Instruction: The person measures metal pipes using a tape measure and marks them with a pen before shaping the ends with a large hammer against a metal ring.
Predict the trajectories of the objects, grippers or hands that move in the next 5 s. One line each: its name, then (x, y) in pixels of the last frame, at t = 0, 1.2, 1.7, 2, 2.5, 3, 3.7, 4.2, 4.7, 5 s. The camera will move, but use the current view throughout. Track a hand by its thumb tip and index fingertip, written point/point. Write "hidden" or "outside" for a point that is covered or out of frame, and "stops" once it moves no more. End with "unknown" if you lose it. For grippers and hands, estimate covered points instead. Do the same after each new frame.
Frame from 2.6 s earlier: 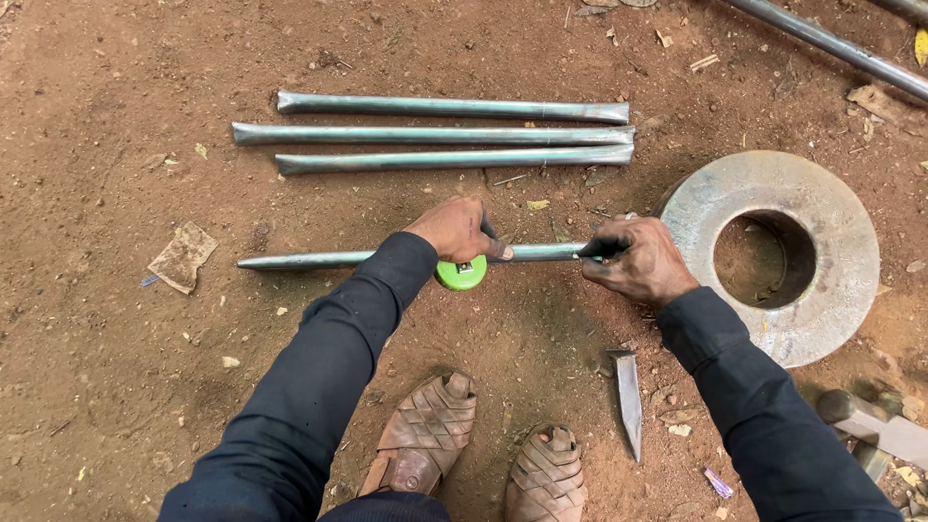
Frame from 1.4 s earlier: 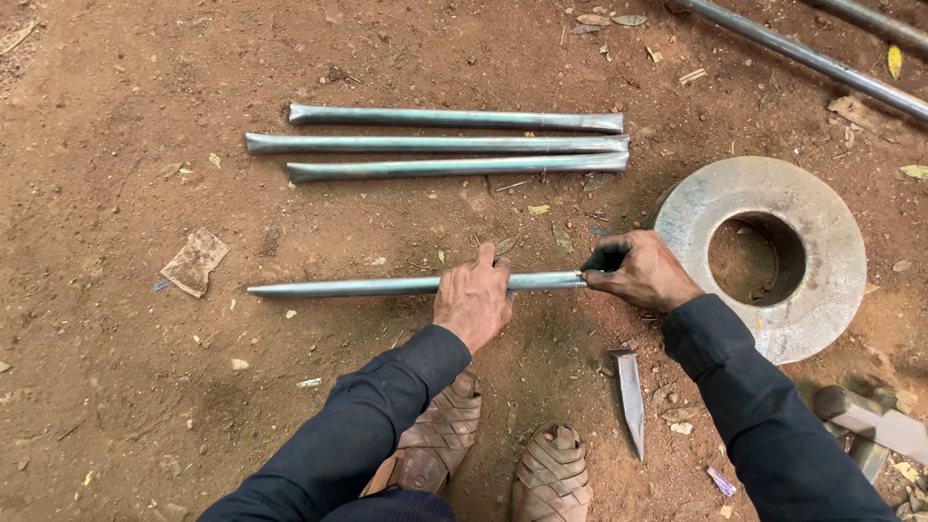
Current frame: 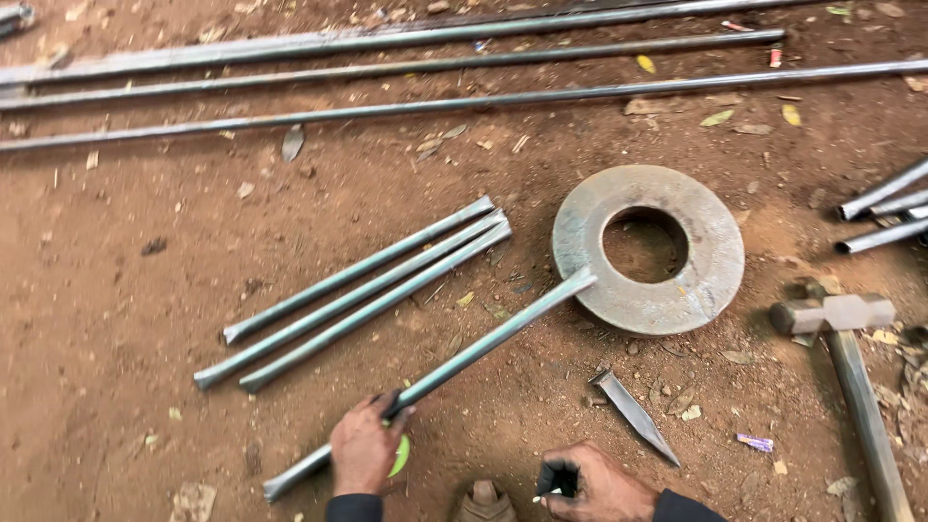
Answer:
metal pipe with flattened ends: (431, 381) (485, 332) stops
green tape measure: (396, 454) (543, 452) (579, 412) (597, 436) outside outside outside hidden hidden hidden
steel chisel: (635, 416) (635, 416) (635, 416) (635, 416) (635, 416) (635, 416) (633, 419) (616, 405) (526, 281) (453, 289)
large hammer with wooden handle: (853, 374) (853, 374) (853, 374) (853, 374) (853, 374) (853, 374) (853, 374) (853, 374) (853, 374) (809, 371)
left hand: (412, 411)/(394, 390) (528, 387)/(538, 376) (589, 447)/(562, 384) (592, 471)/(583, 413) (508, 453)/(496, 413) (487, 405)/(479, 376) (564, 376)/(556, 348) (582, 396)/(514, 379) (559, 276)/(544, 283) (479, 272)/(482, 280)
right hand: (548, 505)/(550, 492) (550, 457)/(547, 469) (585, 418)/(575, 434) (591, 427)/(583, 431) outside outside (663, 465)/(671, 443) (619, 437)/(612, 431) (802, 377)/(835, 355) (793, 392)/(823, 387)

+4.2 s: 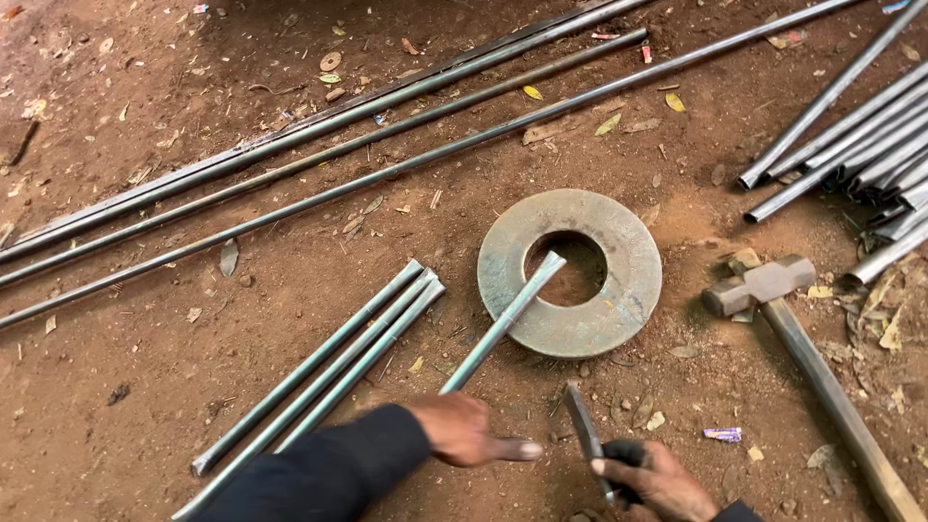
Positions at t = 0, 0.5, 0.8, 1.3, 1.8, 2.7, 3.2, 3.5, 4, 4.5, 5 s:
metal pipe with flattened ends: (454, 383) (454, 383) (454, 383) (454, 383) (454, 383) (454, 383) (408, 396) (418, 397) (448, 404) (434, 397) (438, 376)
steel chisel: (589, 438) (455, 342) (375, 376) (374, 360) (434, 280) (436, 281) (469, 297) (424, 308) (442, 419) (430, 382) (426, 369)
large hammer with wooden handle: (802, 348) (802, 348) (782, 344) (755, 357) (695, 436) (699, 436) (698, 436) (711, 436) (696, 419) (668, 429) (659, 425)
left hand: (528, 451)/(457, 451) (484, 329)/(476, 338) (394, 353)/(402, 359) (389, 329)/(394, 347) (438, 252)/(455, 278) (437, 254)/(453, 285) (487, 276)/(494, 308) (459, 296)/(442, 327) (466, 397)/(446, 378) (453, 392)/(429, 382) (444, 387)/(431, 379)
right hand: (600, 470)/(595, 464) (761, 361)/(787, 330) (772, 370)/(802, 356) (757, 390)/(774, 374) (712, 485)/(725, 433) (712, 492)/(734, 439) (702, 483)/(723, 439) (718, 487)/(736, 439) (673, 490)/(662, 430) (716, 476)/(697, 412) (701, 469)/(695, 437)

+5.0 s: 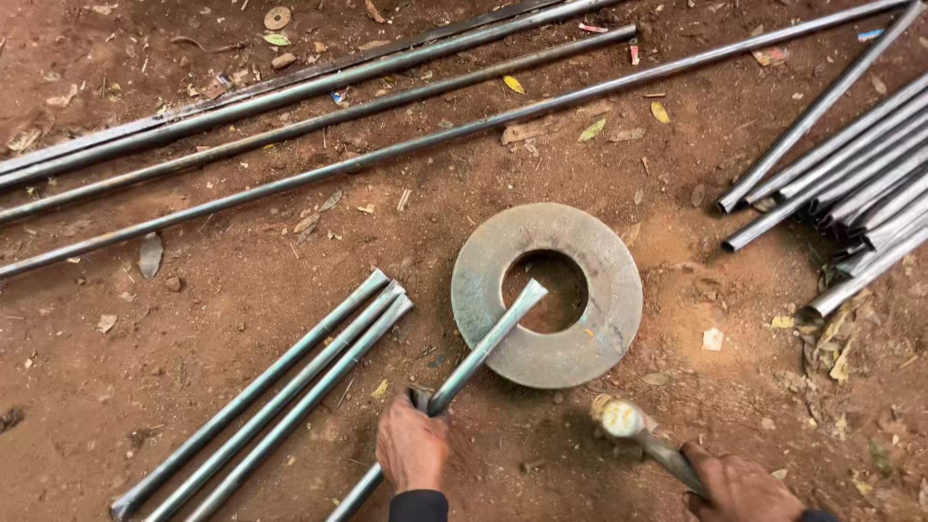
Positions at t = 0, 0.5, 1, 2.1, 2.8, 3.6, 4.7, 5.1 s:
metal pipe with flattened ends: (434, 406) (447, 390) (449, 392) (432, 417) (432, 417) (432, 417) (447, 400) (442, 401)
steel chisel: (420, 399) (423, 382) (439, 352) (428, 317) (431, 336) (436, 338) (422, 378) (427, 376)
large hammer with wooden handle: (655, 449) (666, 459) (664, 482) (620, 446) (610, 432) (604, 431) stops
left hand: (439, 417)/(424, 408) (455, 409)/(422, 393) (467, 368)/(449, 368) (430, 287)/(431, 311) (430, 303)/(440, 327) (439, 310)/(445, 333) (469, 383)/(455, 365) (474, 378)/(464, 368)
right hand: (699, 497)/(690, 461) (676, 515)/(702, 467) outside/(692, 503) (606, 487)/(642, 464) (603, 471)/(628, 462) (596, 471)/(620, 457) (603, 472)/(626, 451) (599, 473)/(618, 460)

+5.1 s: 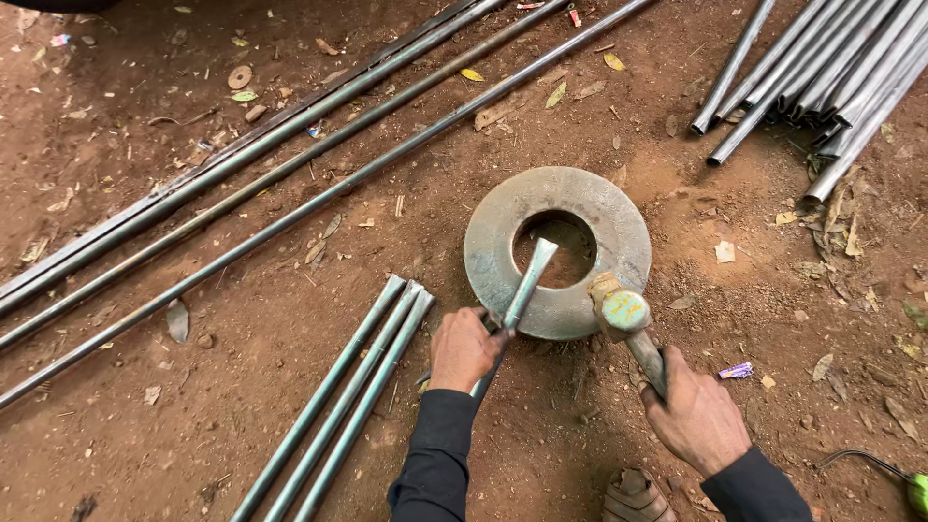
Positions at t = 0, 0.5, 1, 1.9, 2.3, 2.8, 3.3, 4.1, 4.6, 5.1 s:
metal pipe with flattened ends: (486, 371) (484, 377) (484, 377) (484, 377) (484, 377) (484, 377) (475, 368) (460, 374) stops
steel chisel: (467, 345) (468, 302) (471, 301) (528, 289) (507, 302) (435, 295) (469, 326) (459, 284) (461, 286) (508, 278)
large hammer with wooden handle: (641, 347) (643, 348) (648, 354) (680, 254) (587, 314) (683, 312) (677, 323) (681, 334) (682, 341) (674, 259)
left hand: (512, 335)/(499, 330) (448, 272)/(467, 294) (462, 274)/(476, 297) (543, 280)/(539, 297) (546, 295)/(538, 297) (443, 265)/(441, 279) (499, 331)/(467, 312) (446, 251)/(457, 277) (453, 252)/(463, 276) (524, 273)/(522, 288)
right hand: (651, 389)/(666, 374) (645, 388)/(666, 373) (650, 393)/(669, 375) (656, 313)/(653, 274) (587, 355)/(598, 329) (666, 350)/(682, 306) (667, 359)/(689, 324) (668, 364)/(687, 345) (668, 375)/(685, 349) (645, 300)/(647, 275)

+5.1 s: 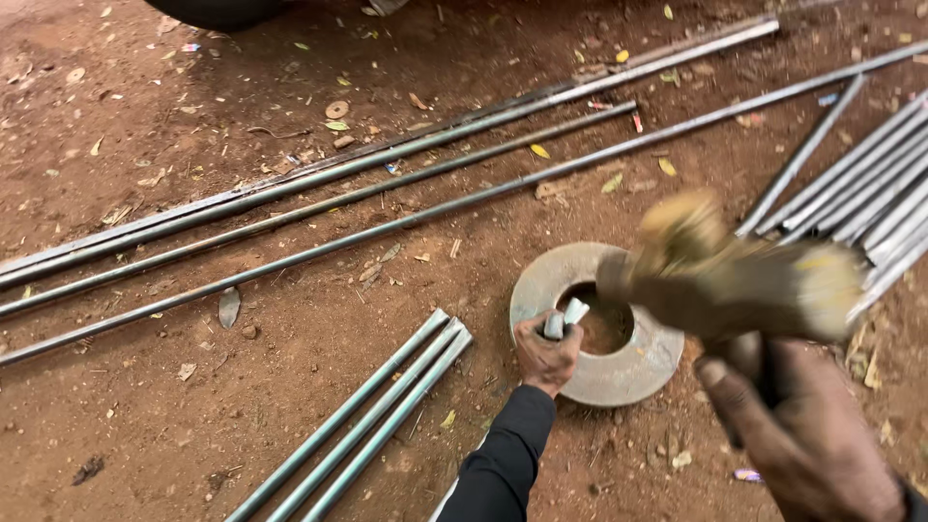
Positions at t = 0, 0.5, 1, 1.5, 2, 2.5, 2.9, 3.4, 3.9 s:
metal pipe with flattened ends: (496, 426) (496, 426) (507, 430) (513, 440) (514, 423) (506, 422) stops
steel chisel: (554, 328) (514, 318) (491, 380) (504, 391) (503, 387) (483, 345) (504, 340) stops
large hammer with wooden handle: (737, 334) (652, 380) (655, 419) (647, 425) (651, 416) stops
left hand: (571, 326)/(566, 339) (537, 308)/(522, 312) (519, 395)/(486, 407) (537, 415)/(507, 406) (533, 413)/(501, 392) (501, 325)/(494, 339) (504, 315)/(513, 336) (512, 315)/(513, 317) (515, 316)/(516, 315)
right hand: (707, 366)/(706, 345) (636, 410)/(660, 387) (661, 454)/(684, 449) (657, 462)/(682, 450) (655, 445)/(677, 436) (653, 446)/(679, 432) (646, 444)/(674, 441) stops

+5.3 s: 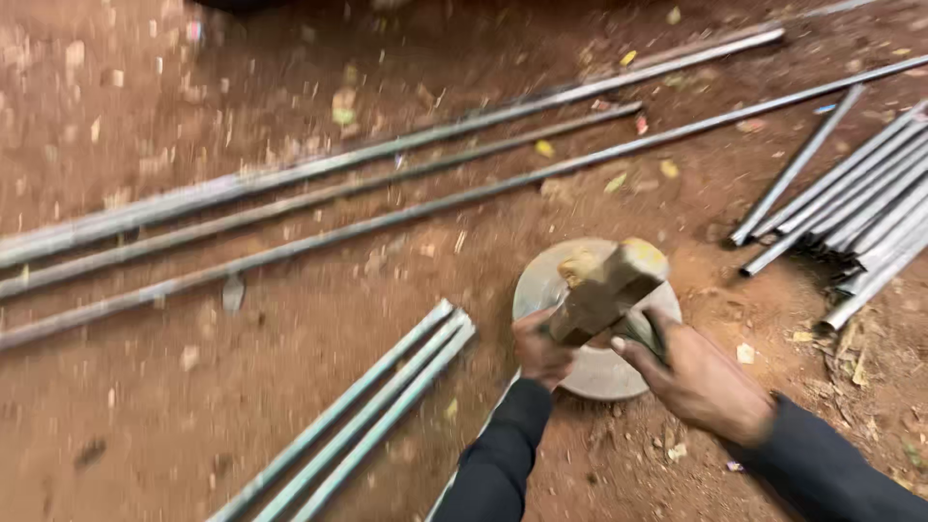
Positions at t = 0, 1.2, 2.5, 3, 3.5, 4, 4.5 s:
metal pipe with flattened ends: (490, 418) (490, 418) (495, 397) (394, 306) (370, 294) stops
metal pipe with flattened ends: (383, 425) (383, 425) (383, 425) (383, 425) (383, 425) (384, 425) (511, 404)
steel chisel: hidden (549, 319) (455, 421) (368, 321) (365, 339) (407, 389) (508, 388)
large hammer with wooden handle: (626, 318) (771, 299) (691, 478) stops
left hand: (571, 320)/(568, 330) (565, 321)/(561, 328) (481, 440)/(444, 420) (402, 310)/(387, 307) (379, 344)/(362, 342) (430, 392)/(412, 387) (534, 393)/(518, 392)
right hand: (621, 343)/(644, 337) (732, 318)/(736, 306) (686, 512)/(708, 506) (628, 509)/(631, 479) (622, 474)/(625, 448) (610, 490)/(603, 452) (622, 504)/(613, 460)

